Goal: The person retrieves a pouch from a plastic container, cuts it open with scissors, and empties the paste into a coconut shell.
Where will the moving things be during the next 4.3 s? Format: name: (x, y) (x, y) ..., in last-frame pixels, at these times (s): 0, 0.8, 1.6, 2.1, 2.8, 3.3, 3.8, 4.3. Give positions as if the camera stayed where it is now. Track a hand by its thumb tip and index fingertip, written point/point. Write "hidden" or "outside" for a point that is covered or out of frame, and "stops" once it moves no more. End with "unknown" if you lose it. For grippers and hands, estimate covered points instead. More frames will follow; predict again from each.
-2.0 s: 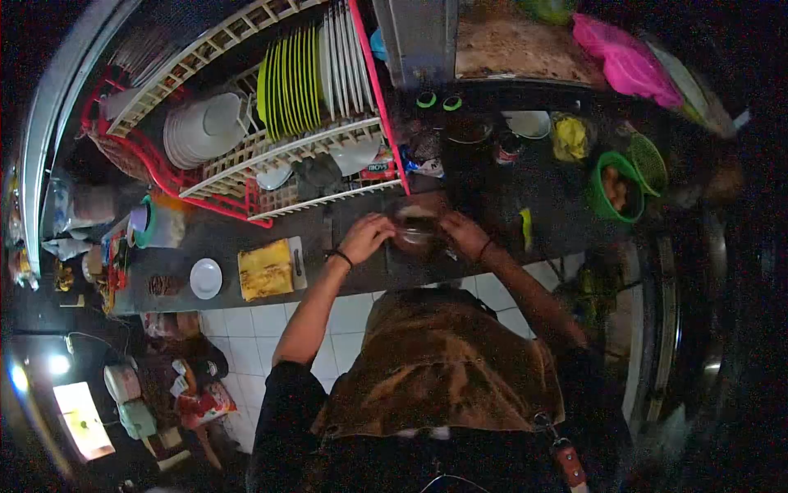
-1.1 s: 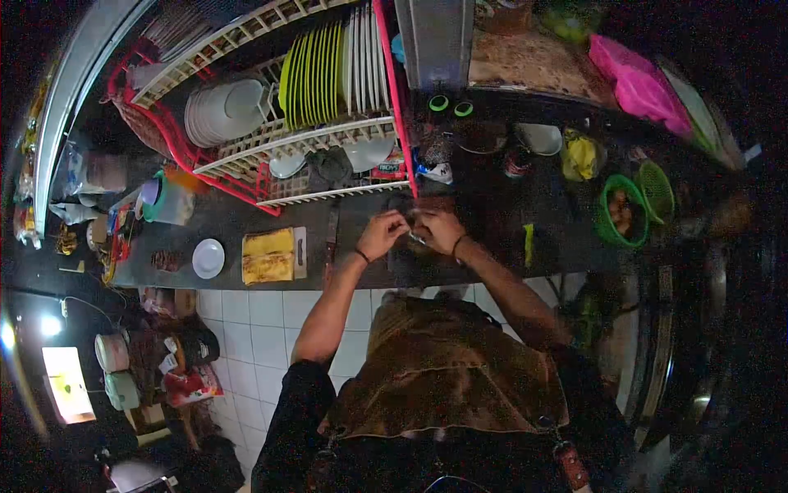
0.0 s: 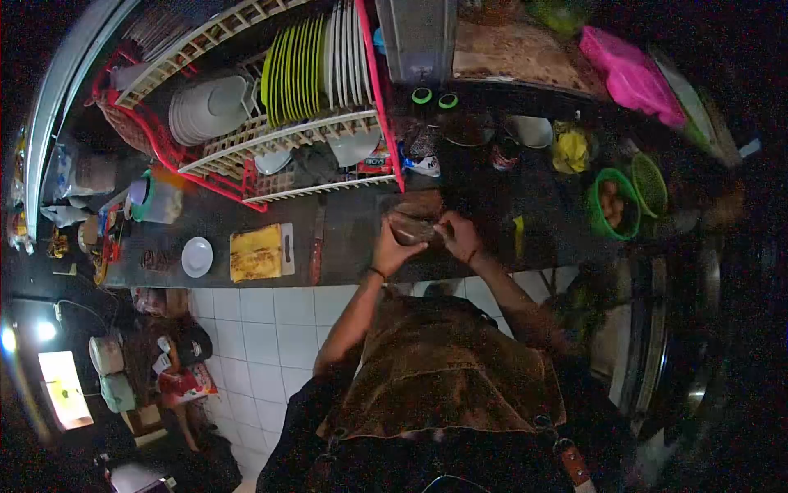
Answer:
clear plastic pouch of brown paste: (412, 227) (415, 235) (411, 228) (410, 226) (410, 228) (405, 232) (406, 233) (391, 243)
knife with yellow-green handle: (518, 232) (518, 236) (466, 232) (437, 239) (448, 259) (500, 247) (511, 242) (511, 242)
left hand: (425, 244)/(399, 215) (431, 248)/(403, 221) (420, 230)/(404, 219) (417, 225)/(402, 217) (415, 226)/(404, 219) (407, 228)/(399, 220) (404, 229)/(395, 220) (403, 262)/(394, 230)
right hand: (435, 227)/(442, 226) (499, 231)/(508, 224) (473, 265)/(482, 243) (445, 268)/(449, 240) (453, 285)/(455, 266) (506, 274)/(508, 258) (423, 217)/(426, 215) (396, 234)/(397, 229)

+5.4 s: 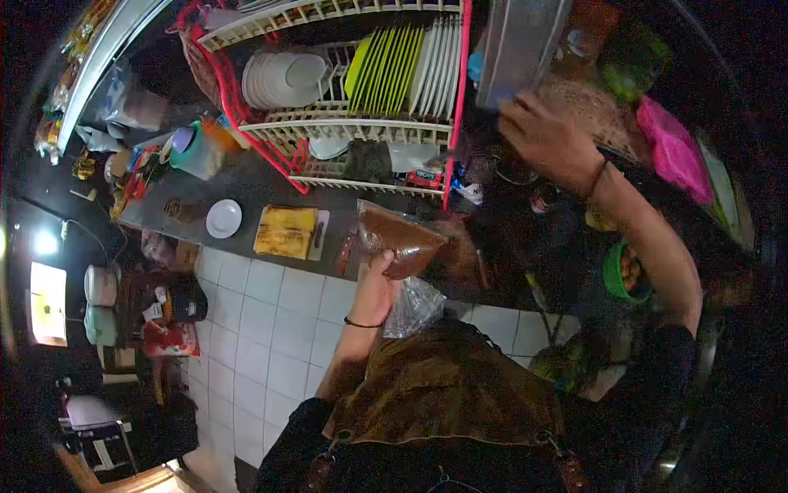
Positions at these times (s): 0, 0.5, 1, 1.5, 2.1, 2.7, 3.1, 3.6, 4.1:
clear plastic pouch of brown paste: (399, 243) (391, 247) (400, 253) (354, 281) (325, 328) (338, 358) (359, 338) (344, 342) (303, 346)
green-and-black-handled scissors: hidden (517, 250) (461, 276) hidden hidden (437, 329) (437, 326) (436, 331) (433, 340)
left hand: (389, 254)/(384, 230) (369, 255)/(380, 239) (384, 257)/(396, 245) (337, 285)/(353, 273) (305, 329)/(329, 314) (321, 367)/(344, 344) (351, 344)/(362, 327) (335, 347)/(343, 335) (284, 352)/(305, 338)
right hand: (522, 142)/(507, 123) (530, 254)/(528, 232) (462, 280)/(465, 265) (456, 278)/(456, 270) (457, 316)/(460, 311) (451, 361)/(449, 360) (442, 336)/(444, 334) (439, 343)/(440, 341) (430, 351)/(430, 344)

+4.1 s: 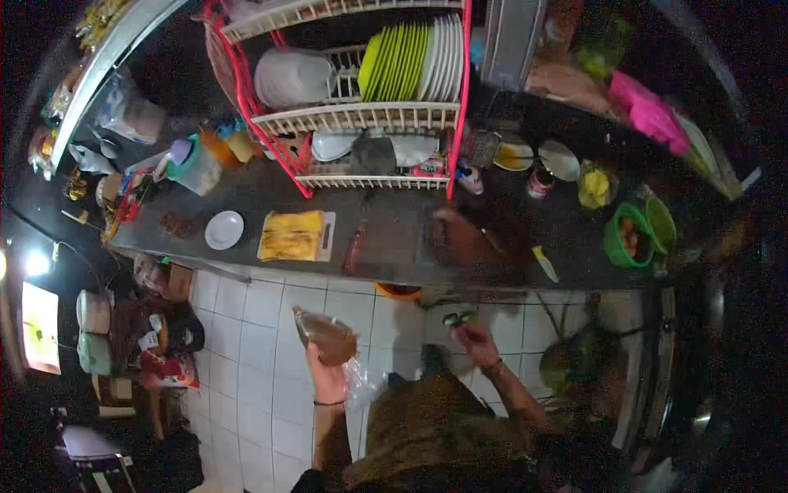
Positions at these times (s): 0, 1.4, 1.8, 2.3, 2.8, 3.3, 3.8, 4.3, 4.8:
clear plastic pouch of brown paste: (327, 336) (358, 245) (381, 240) (381, 218) (349, 196) (334, 201) (343, 204) (344, 205) (356, 208)
green-and-black-handled scissors: (459, 320) (462, 255) (468, 224) (470, 228) (468, 231) (423, 237) (386, 220) (398, 225) (391, 224)
left hand: (307, 344)/(329, 328) (341, 247)/(355, 239) (362, 244)/(371, 235) (351, 220)/(365, 208) (331, 198)/(346, 190) (311, 200)/(325, 192) (335, 205)/(323, 189) (328, 203)/(325, 196) (349, 206)/(338, 194)
right hand: (456, 334)/(454, 328) (467, 252)/(465, 248) (471, 224)/(467, 216) (476, 238)/(477, 227) (465, 246)/(470, 231) (421, 256)/(425, 241) (377, 244)/(381, 208) (392, 257)/(406, 243) (381, 250)/(391, 226)

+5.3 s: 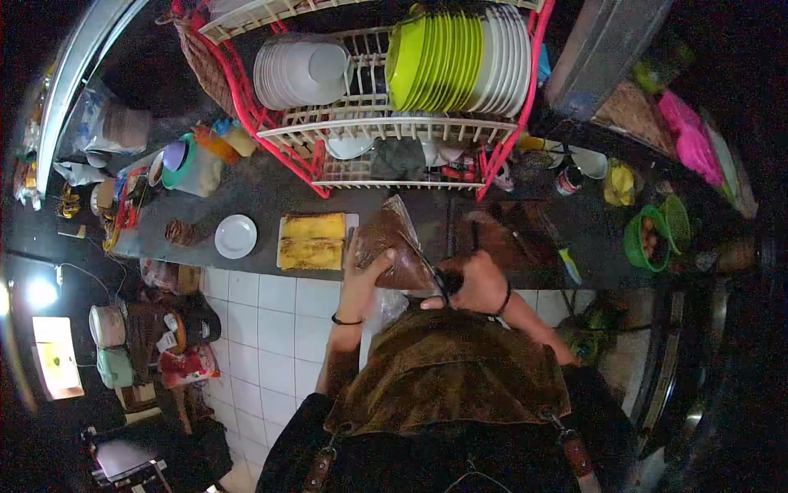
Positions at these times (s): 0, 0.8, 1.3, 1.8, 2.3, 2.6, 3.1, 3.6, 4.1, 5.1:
clear plastic pouch of brown paste: (394, 246) (399, 252) (402, 252) (409, 254) (416, 256) (431, 260) (445, 268) (460, 263) (467, 271) (381, 311)
green-and-black-handled scissors: (440, 280) (437, 273) (436, 269) (438, 265) (444, 254) (461, 247) (510, 238) (498, 259) (492, 248) (494, 248)
left hand: (387, 253)/(364, 229) (400, 260)/(371, 232) (408, 262)/(375, 230) unknown
right hand: (430, 306)/(443, 269) (427, 308)/(440, 268) (431, 303)/(448, 270) (429, 301)/(441, 267) (440, 287)/(452, 259) (467, 273)/(468, 252) (499, 261)/(501, 237) (497, 279)/(496, 277) (489, 269)/(491, 257) (437, 317)/(418, 261)

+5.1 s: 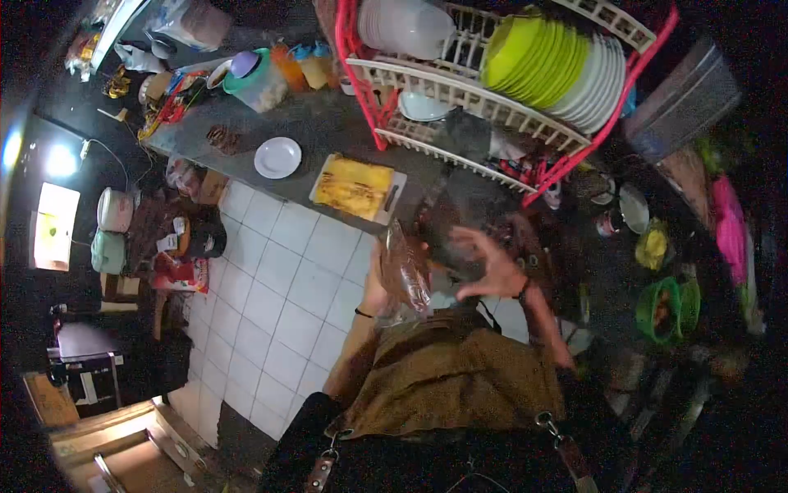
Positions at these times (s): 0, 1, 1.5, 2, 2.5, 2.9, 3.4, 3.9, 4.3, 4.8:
clear plastic pouch of brown paste: (406, 267) (255, 273) (263, 272) (273, 266) (252, 275) (233, 287) (209, 283) (213, 247) (194, 192) (177, 188)
left hand: (369, 241)/(413, 236) (251, 306)/(242, 240) (245, 289)/(242, 251) (245, 267)/(251, 241) (242, 319)/(244, 240) (242, 326)/(223, 251) (222, 323)/(196, 261) (204, 285)/(203, 222) (193, 204)/(202, 188) (167, 185)/(179, 182)
right hand: (460, 292)/(461, 231) (266, 310)/(269, 248) (282, 309)/(285, 243) (291, 302)/(291, 238) (275, 307)/(263, 242) (248, 312)/(232, 257) (221, 310)/(207, 259) (219, 266)/(220, 226) (190, 206)/(192, 174) (190, 137)/(191, 131)

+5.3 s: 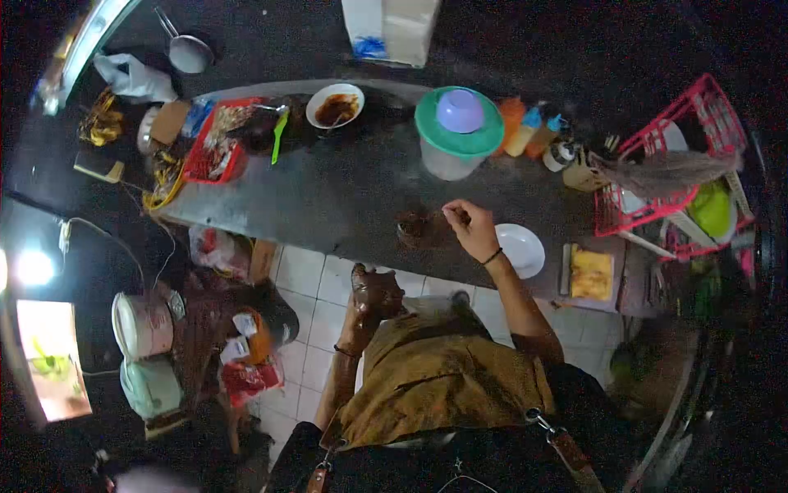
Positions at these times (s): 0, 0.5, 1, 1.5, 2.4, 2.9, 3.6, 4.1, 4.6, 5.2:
clear plastic pouch of brown paste: (379, 295) (396, 288) (455, 288) (508, 283) (454, 249) (430, 228) (415, 219) (419, 218) (415, 214) (411, 219)
metal spoon: (438, 213) (536, 246) (604, 279) (600, 267) (597, 266) (597, 266) (597, 266) hidden hidden hidden
left hand: (366, 299)/(375, 269) (378, 291)/(390, 273) (437, 289)/(449, 274) (498, 275)/(505, 262) (447, 255)/(442, 247) (417, 248)/(433, 240) (408, 218)/(427, 223) (417, 221)/(438, 224) (408, 212)/(438, 215) (407, 212)/(438, 211)
right hand: (447, 212)/(449, 209) (568, 259)/(568, 252) (625, 298)/(624, 294) (620, 275)/(620, 273) (468, 283)/(448, 236) (431, 252)/(428, 234) (426, 242)/(441, 227) (418, 231)/(420, 217) (420, 225)/(426, 216) (427, 226)/(432, 222)

